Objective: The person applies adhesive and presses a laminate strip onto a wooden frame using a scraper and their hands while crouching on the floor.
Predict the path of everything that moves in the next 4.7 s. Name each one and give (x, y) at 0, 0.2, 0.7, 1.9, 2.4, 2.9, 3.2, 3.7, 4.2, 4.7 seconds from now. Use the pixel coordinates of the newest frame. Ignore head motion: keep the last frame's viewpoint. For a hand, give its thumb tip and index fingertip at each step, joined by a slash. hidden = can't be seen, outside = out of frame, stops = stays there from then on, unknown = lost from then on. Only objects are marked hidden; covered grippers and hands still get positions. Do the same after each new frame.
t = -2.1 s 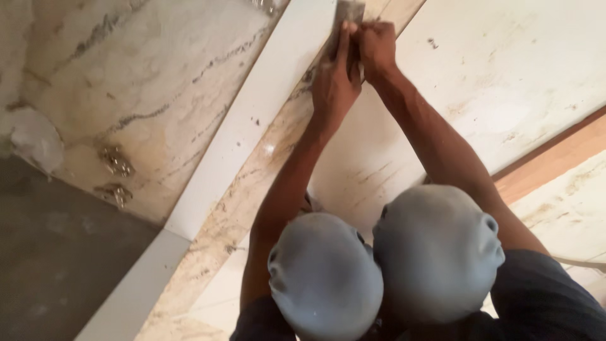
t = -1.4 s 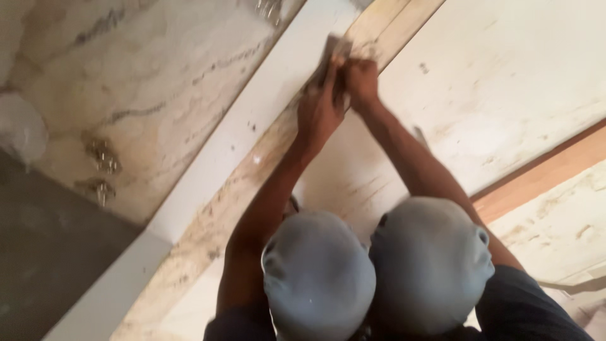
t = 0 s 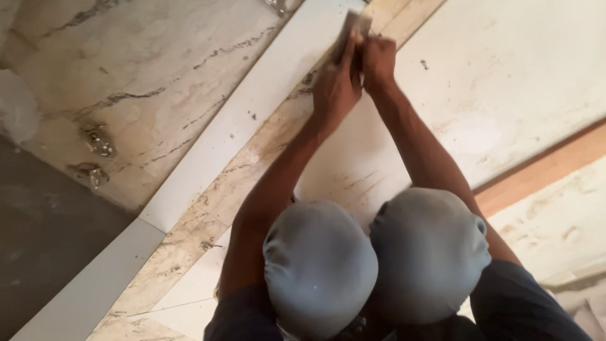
slotted metal scraper blade: (353, 36) (359, 29) (429, 106) (282, 184) (227, 172) (229, 164) (227, 164) (233, 157) (225, 166) (243, 137)
left hand: (357, 74)/(348, 39) (357, 82)/(349, 46) (351, 113)/(350, 76) (287, 201)/(265, 174) (237, 188)/(213, 170) (238, 179)/(227, 157) (239, 175)/(225, 155) (239, 179)/(224, 158) (239, 175)/(223, 152) (244, 165)/(230, 141)
right hand: (361, 47)/(359, 60) (363, 45)/(362, 59) (449, 93)/(435, 103) (278, 190)/(279, 191) (232, 175)/(232, 176) (237, 165)/(236, 168) (236, 165)/(235, 167) (235, 164)/(233, 169) (234, 160)/(238, 163) (243, 147)/(242, 153)

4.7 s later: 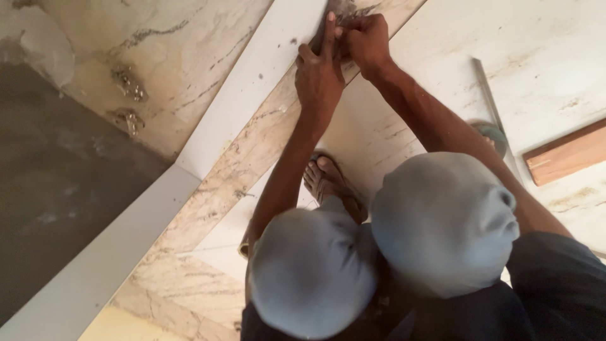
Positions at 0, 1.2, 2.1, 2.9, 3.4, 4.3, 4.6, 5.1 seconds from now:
slotted metal scraper blade: (333, 25) (335, 27) (346, 12) outside outside (453, 62) (486, 98) (421, 124)
left hand: (329, 67)/(321, 30) (341, 60)/(333, 15) (356, 35)/outside (368, 25)/outside (381, 10)/outside (382, 19)/outside (360, 12)/outside (286, 115)/(255, 102)
right hand: (331, 40)/(329, 49) (344, 26)/(341, 35) (363, 8)/(359, 16) outside outside (475, 49)/(465, 63) (513, 102)/(502, 114) (449, 119)/(439, 135)

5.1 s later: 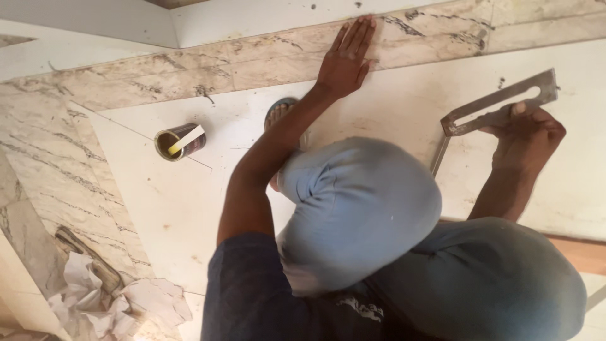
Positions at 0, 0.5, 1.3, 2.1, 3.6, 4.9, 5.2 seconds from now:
slotted metal scraper blade: (500, 102) (359, 81) (381, 70) (441, 41) (345, 51) (339, 38) (340, 40)
open adhesive can with spreader: (180, 142) (180, 142) (125, 205) (174, 184) stops
left hand: (370, 57)/(371, 19) (249, 82)/(237, 50) (164, 194)/(156, 193) (380, 48)/(386, 8) (335, 69)/(335, 24) (329, 62)/(337, 34) (329, 62)/(337, 34)
right hand: (523, 107)/(515, 112) (376, 73)/(372, 84) (396, 66)/(392, 66) (464, 33)/(453, 40) (352, 53)/(349, 57) (337, 45)/(339, 51) (337, 46)/(336, 51)

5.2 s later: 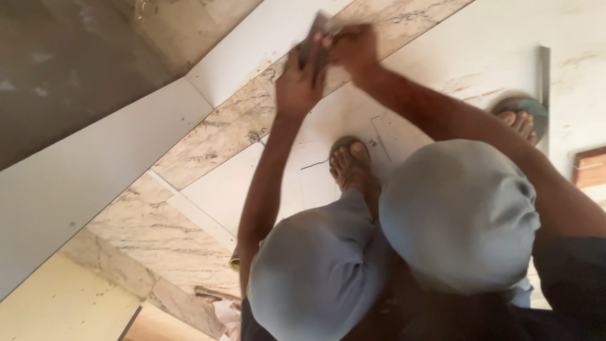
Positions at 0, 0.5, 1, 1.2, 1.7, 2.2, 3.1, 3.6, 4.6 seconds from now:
slotted metal scraper blade: (317, 43) (307, 50) (320, 42) (312, 42) (336, 33) (342, 35) (350, 11) outside (324, 11)
left hand: (317, 74)/(309, 45) (323, 67)/(313, 41) (322, 71)/(314, 39) (325, 67)/(316, 35) (333, 69)/(325, 38) (356, 46)/(354, 8) (363, 36)/outside (362, 32)/outside (340, 40)/(325, 4)
right hand: (318, 49)/(320, 54) (326, 41)/(328, 48) (324, 47)/(326, 52) (329, 37)/(331, 45) (336, 37)/(336, 43) (366, 17)/(363, 23) (375, 3)/(375, 8) outside/(380, 2) outside

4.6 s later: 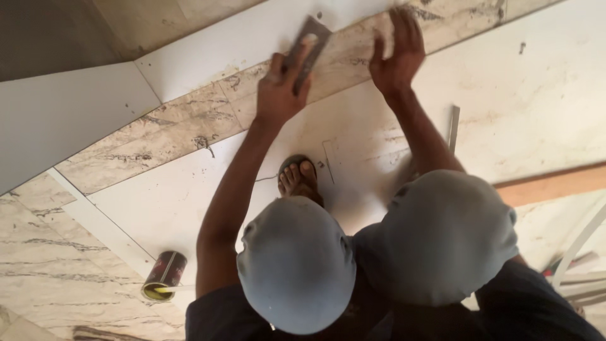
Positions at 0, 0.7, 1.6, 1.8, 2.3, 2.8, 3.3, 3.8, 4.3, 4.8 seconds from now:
slotted metal scraper blade: (306, 51) (303, 63) (253, 96) (280, 106) (324, 85) (310, 66) (310, 66) (313, 59) (305, 58) (323, 44)
left hand: (314, 78)/(309, 45) (291, 85)/(290, 42) (251, 112)/(254, 72) (276, 120)/(281, 81) (312, 104)/(331, 69) (286, 79)/(318, 62) (284, 75)/(311, 66) (277, 76)/(311, 67) (271, 75)/(314, 61) (277, 74)/(323, 53)
right hand: (380, 40)/(384, 27) (400, 81)/(390, 64) unknown

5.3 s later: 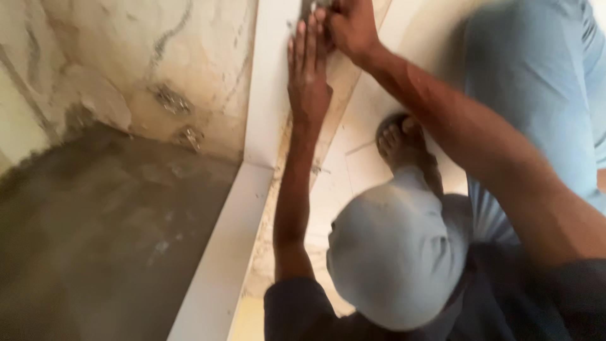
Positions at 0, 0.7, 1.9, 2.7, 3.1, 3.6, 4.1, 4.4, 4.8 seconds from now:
slotted metal scraper blade: (319, 15) (316, 29) (314, 6) (313, 12) outside outside outside outside outside
left hand: (311, 83)/(319, 42) (308, 70)/(318, 28) (306, 54)/(316, 6) (305, 54)/(318, 5) (308, 53)/(319, 7) (309, 43)/outside (311, 36)/outside stops
right hand: (324, 23)/(319, 34) (323, 12)/(320, 23) outside/(318, 0) outside/(323, 4) outside outside outside stops

